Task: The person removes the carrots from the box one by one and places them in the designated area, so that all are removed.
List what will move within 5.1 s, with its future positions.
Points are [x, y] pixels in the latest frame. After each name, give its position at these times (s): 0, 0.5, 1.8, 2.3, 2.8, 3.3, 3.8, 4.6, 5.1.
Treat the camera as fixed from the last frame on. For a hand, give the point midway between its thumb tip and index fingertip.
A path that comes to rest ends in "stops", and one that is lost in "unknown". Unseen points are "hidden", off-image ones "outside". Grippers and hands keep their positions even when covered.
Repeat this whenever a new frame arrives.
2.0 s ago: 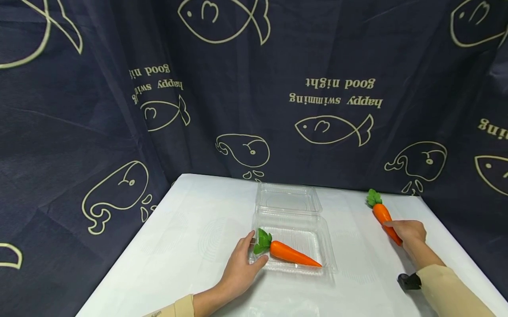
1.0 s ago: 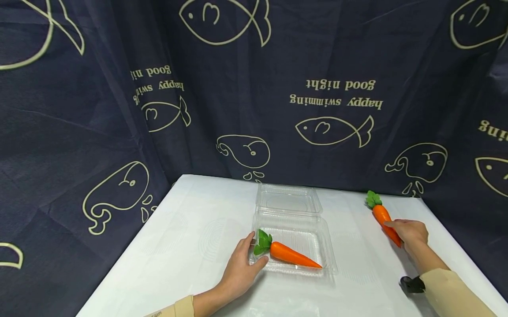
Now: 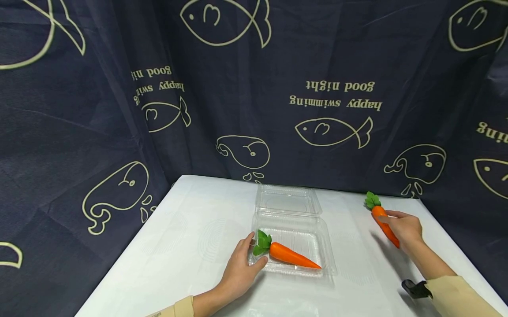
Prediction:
right hand: [387, 216] [373, 213] [334, 212] [321, 217] [311, 223] [302, 227] [296, 232] [289, 246] [291, 252]

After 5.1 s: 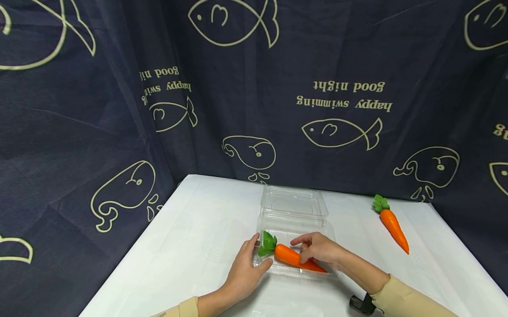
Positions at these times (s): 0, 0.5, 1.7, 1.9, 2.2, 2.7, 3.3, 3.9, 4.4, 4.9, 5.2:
orange toy carrot with green leaves: [295, 257] [295, 256] [289, 250] [288, 249] [287, 248] [287, 247] [286, 247] [287, 247] [288, 245] [289, 242] [292, 237]

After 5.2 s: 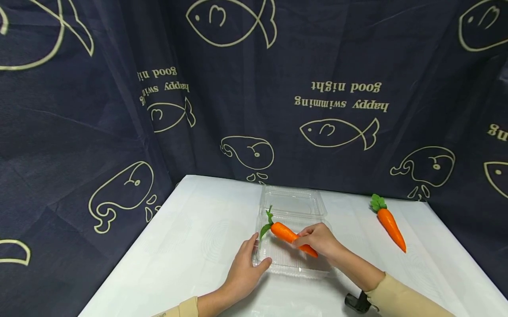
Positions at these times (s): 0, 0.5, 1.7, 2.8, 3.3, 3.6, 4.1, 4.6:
orange toy carrot with green leaves: [291, 237] [298, 228] [324, 211] [343, 206] [347, 211] [349, 214] [348, 220] [348, 223]
right hand: [296, 245] [303, 236] [328, 217] [346, 214] [350, 219] [352, 223] [354, 227] [355, 230]

